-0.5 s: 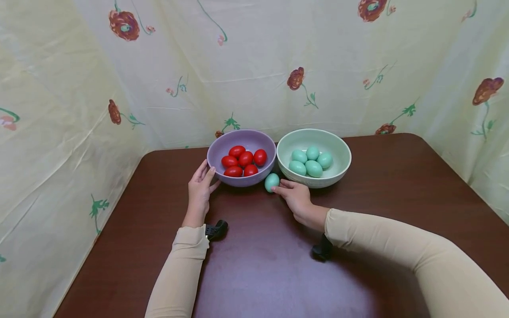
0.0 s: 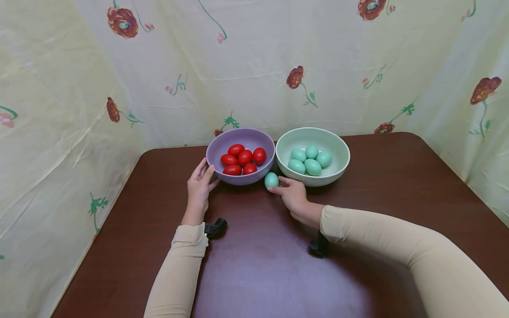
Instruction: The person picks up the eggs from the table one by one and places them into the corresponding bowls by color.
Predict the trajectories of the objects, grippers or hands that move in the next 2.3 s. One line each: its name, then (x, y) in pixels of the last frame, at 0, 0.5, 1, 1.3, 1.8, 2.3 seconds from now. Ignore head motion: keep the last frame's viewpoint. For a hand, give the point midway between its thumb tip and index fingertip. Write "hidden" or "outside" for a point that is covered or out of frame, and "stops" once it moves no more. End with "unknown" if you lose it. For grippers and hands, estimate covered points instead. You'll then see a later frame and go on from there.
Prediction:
mint green egg: (271, 181) (271, 183) (272, 184) (280, 167) (290, 149) (288, 149)
right hand: (272, 183) (270, 182) (273, 181) (282, 165) (291, 147) (288, 147)

